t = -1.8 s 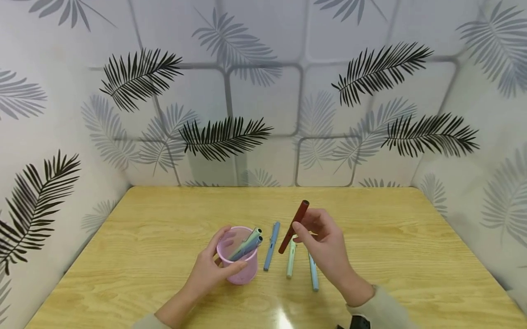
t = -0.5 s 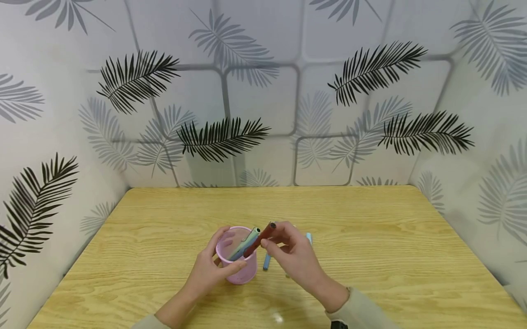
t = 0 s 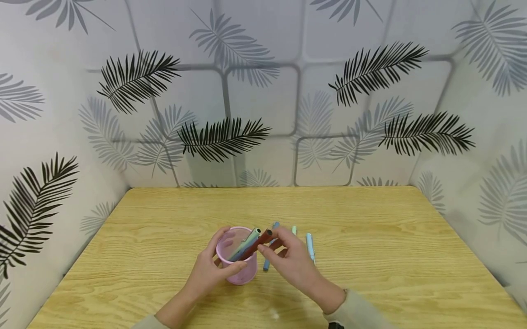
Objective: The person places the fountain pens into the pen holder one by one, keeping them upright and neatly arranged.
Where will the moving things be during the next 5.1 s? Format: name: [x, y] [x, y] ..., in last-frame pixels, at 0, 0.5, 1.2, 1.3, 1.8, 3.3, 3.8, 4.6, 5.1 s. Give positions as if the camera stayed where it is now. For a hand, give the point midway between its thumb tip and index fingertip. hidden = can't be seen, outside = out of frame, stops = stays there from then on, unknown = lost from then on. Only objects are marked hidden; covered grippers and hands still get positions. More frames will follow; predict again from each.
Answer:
dark red fountain pen: [256, 245] [249, 251] stops
right hand: [261, 236] [263, 239] [271, 238] [274, 236] [289, 228] [308, 233] [308, 239] stops

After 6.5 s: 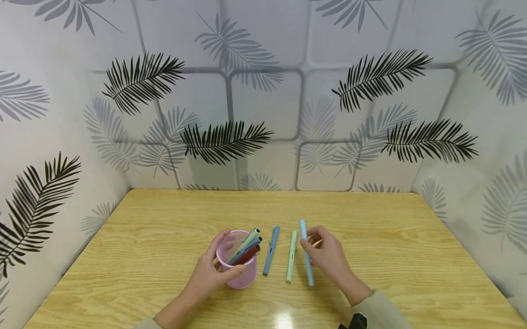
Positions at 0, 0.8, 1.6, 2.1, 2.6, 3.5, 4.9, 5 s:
light blue fountain pen: [307, 254] [292, 243] [274, 237] [263, 245] [253, 254] [247, 257] stops
right hand: [301, 232] [291, 226] [278, 229] [270, 236] [262, 245] [268, 245] [286, 239] [288, 238]

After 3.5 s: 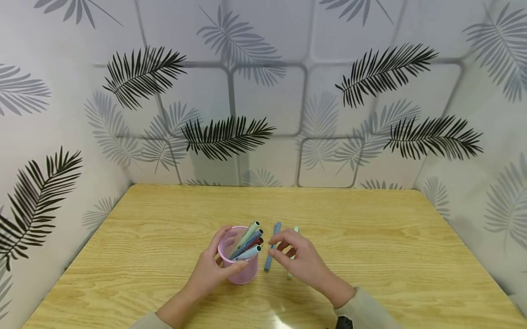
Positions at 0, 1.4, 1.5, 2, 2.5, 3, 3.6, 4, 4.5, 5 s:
mint green fountain pen: [296, 230] [296, 230] [296, 230] [292, 253] [292, 253] [293, 253] [299, 252] [300, 249] [300, 246] [296, 238]
right hand: [270, 241] [287, 235] [289, 235] [293, 236] [292, 237] [290, 240] [294, 237] [294, 233] [294, 230] [291, 222]

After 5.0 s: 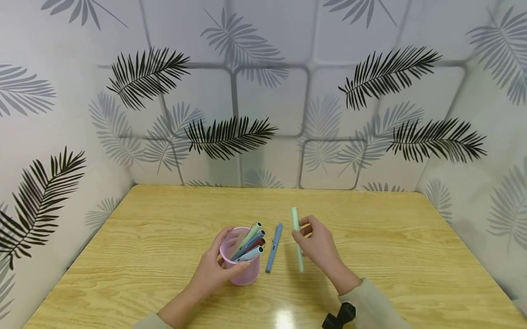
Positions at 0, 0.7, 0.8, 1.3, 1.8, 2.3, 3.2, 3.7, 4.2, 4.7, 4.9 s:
mint green fountain pen: [298, 239] [290, 226] [288, 224] [279, 212] [264, 218] [259, 229] [245, 245] stops
right hand: [293, 224] [287, 213] [287, 211] [280, 204] [269, 210] [267, 218] [271, 220] [274, 219] stops

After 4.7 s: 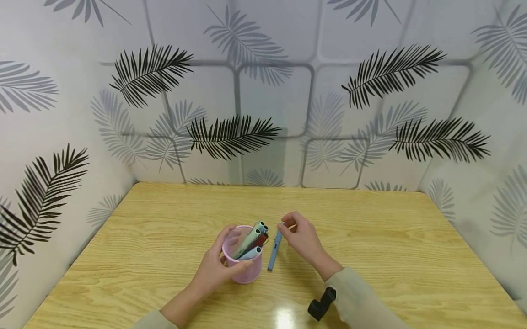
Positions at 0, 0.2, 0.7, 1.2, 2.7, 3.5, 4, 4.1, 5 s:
steel blue fountain pen: [275, 248] [275, 248] [276, 247] [275, 248] [282, 250] [282, 243] [281, 234] [281, 231] [278, 225]
right hand: [280, 218] [280, 218] [280, 226] [279, 233] [280, 230] [282, 222] [284, 215] stops

